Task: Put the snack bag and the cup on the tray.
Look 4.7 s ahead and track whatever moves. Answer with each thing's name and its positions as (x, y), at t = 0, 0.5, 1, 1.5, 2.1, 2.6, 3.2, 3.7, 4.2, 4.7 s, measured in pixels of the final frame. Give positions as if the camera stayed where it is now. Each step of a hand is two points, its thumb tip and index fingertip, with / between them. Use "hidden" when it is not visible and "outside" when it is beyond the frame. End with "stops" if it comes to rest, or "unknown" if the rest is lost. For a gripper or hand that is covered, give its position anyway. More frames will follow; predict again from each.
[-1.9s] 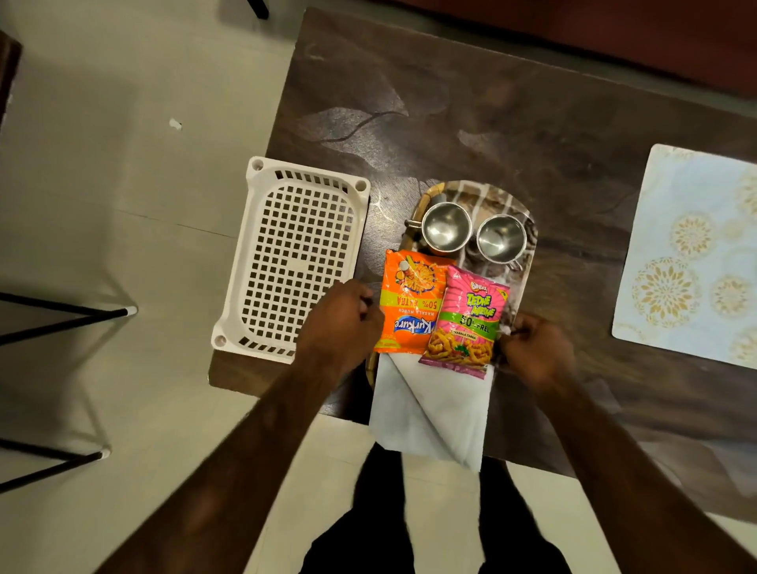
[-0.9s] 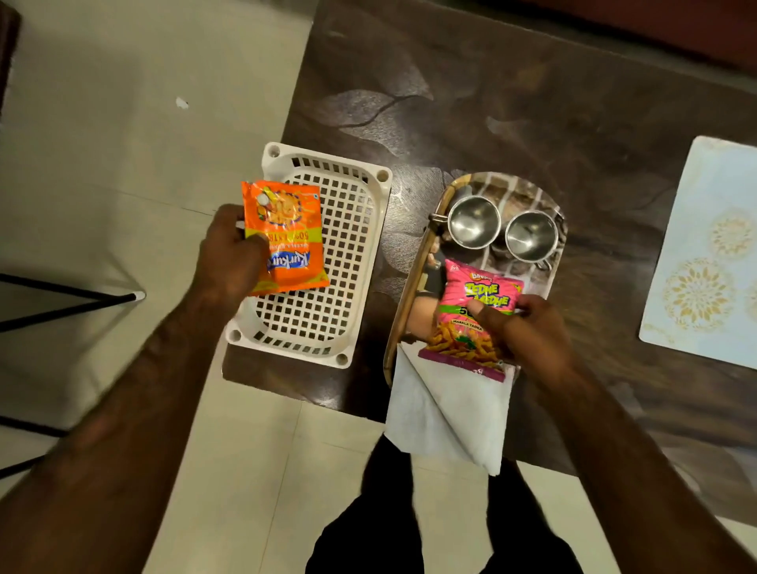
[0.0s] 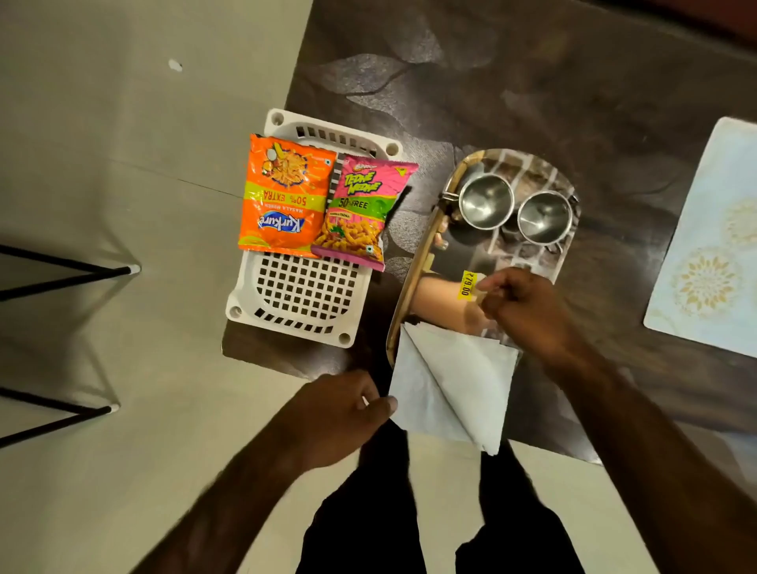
white paper napkin: (453, 383) (455, 383) (452, 383) (464, 379) (437, 380) (298, 308) (334, 308) (322, 297) stops
steel cup with handle: (486, 201) (486, 201) (486, 201) (486, 201) (486, 201) (486, 201) (486, 201) (492, 205) (504, 183) (503, 183)
steel cup with handle: (544, 219) (544, 219) (544, 219) (544, 219) (544, 219) (544, 219) (544, 219) (539, 216) (557, 202) (560, 202)
left hand: (395, 401)/(384, 410) (451, 399)/(445, 415) (424, 391)/(419, 398) (424, 367)/(421, 373) (431, 378)/(416, 349) (301, 309)/(287, 291) (339, 280)/(317, 272) (488, 234)/(499, 167) (513, 217)/(494, 156) (488, 217)/(503, 146)
right hand: (484, 299)/(477, 290) (483, 356)/(479, 332) (488, 356)/(481, 332) (511, 356)/(482, 337) (482, 363)/(461, 357) (485, 366)/(463, 353) (534, 305)/(521, 289) (519, 246)/(545, 182) (528, 215)/(577, 190) (568, 227)/(598, 178)

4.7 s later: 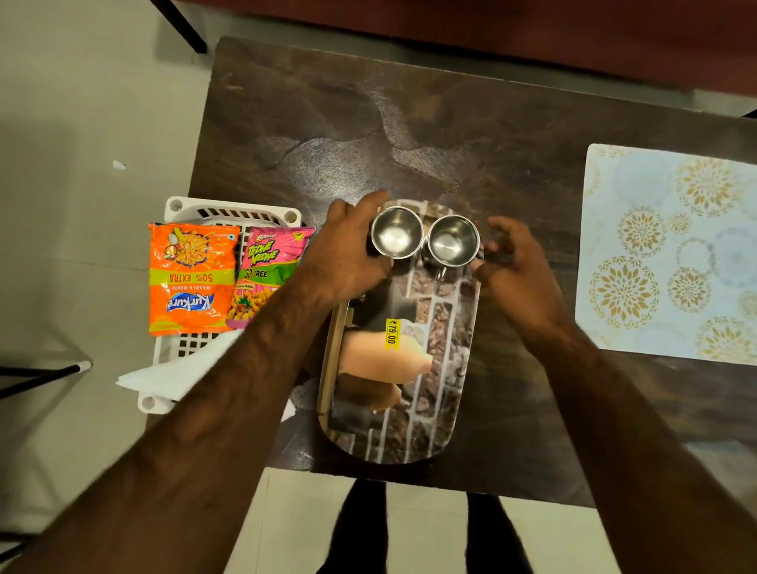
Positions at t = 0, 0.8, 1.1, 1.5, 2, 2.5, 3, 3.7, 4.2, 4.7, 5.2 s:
orange Kurkure snack bag: (193, 278) (193, 278) (193, 278) (196, 273) (211, 277) (195, 280) (340, 320) (365, 322) (391, 337) (367, 347) (360, 311)
pink Tedhe Medhe snack bag: (267, 272) (267, 272) (267, 272) (260, 280) (273, 285) (428, 362) (449, 333) (460, 325) (460, 325) (443, 339) (443, 324)
left hand: (387, 265)/(389, 199) (404, 262)/(391, 197) (266, 253)/(266, 234) (186, 283)/(161, 257) (213, 274)/(166, 268) (210, 277)/(156, 255) (355, 320)/(323, 290) (364, 324)/(361, 303) (344, 332)/(319, 297) (357, 332)/(350, 328) (350, 292)/(334, 289)
right hand: (465, 263)/(481, 214) (471, 258)/(485, 225) (379, 297)/(366, 282) (231, 250)/(288, 258) (284, 290)/(296, 272) (428, 365)/(439, 344) (448, 329)/(465, 311) (407, 373)/(426, 347) (432, 352)/(428, 331) (458, 320)/(471, 306) (441, 324)/(491, 292)

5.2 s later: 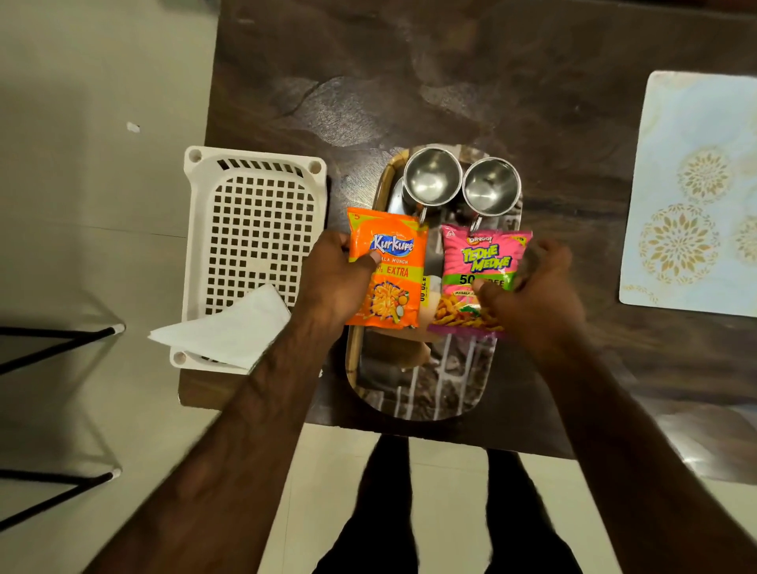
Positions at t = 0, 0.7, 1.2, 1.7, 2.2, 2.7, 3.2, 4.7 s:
white paper napkin: (237, 331) (237, 331) (256, 342) (255, 342) (251, 358) (393, 404) (426, 373) (414, 371)
left hand: (377, 247)/(360, 244) (393, 249)/(377, 253) (257, 318)/(233, 299) (255, 324)/(235, 310) (257, 317)/(243, 326) (371, 384)/(364, 369) (404, 355)/(402, 334) (365, 394)/(372, 383)
right hand: (475, 279)/(529, 244) (474, 283)/(522, 235) (498, 304)/(524, 257) (291, 339)/(311, 348) (288, 365)/(284, 357) (454, 430)/(427, 401) (460, 383)/(454, 362) (471, 399)/(452, 370)

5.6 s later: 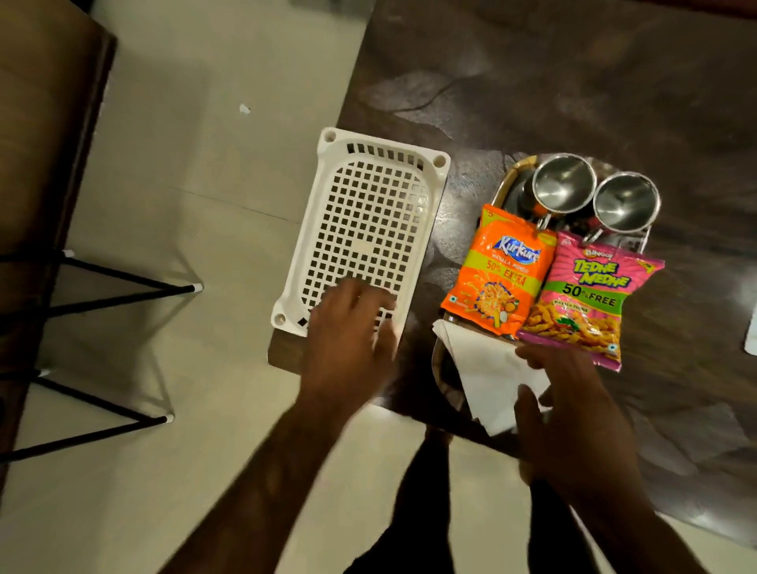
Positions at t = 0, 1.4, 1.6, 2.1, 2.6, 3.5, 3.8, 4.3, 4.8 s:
white plastic basket: (361, 244) (349, 288) (343, 283) stops
oval printed serving tray: (541, 298) (541, 298) (541, 298) (541, 298) (540, 302) outside outside outside outside
left hand: (379, 323)/(377, 303) (295, 352)/(281, 343) (256, 339)/(232, 325) (448, 413)/(459, 426) (489, 393)/(466, 384) outside outside outside outside
right hand: (518, 393)/(516, 355) (567, 354)/(555, 340) (656, 320)/(651, 305) (575, 116)/(575, 151) (566, 128)/(556, 156) outside outside outside outside

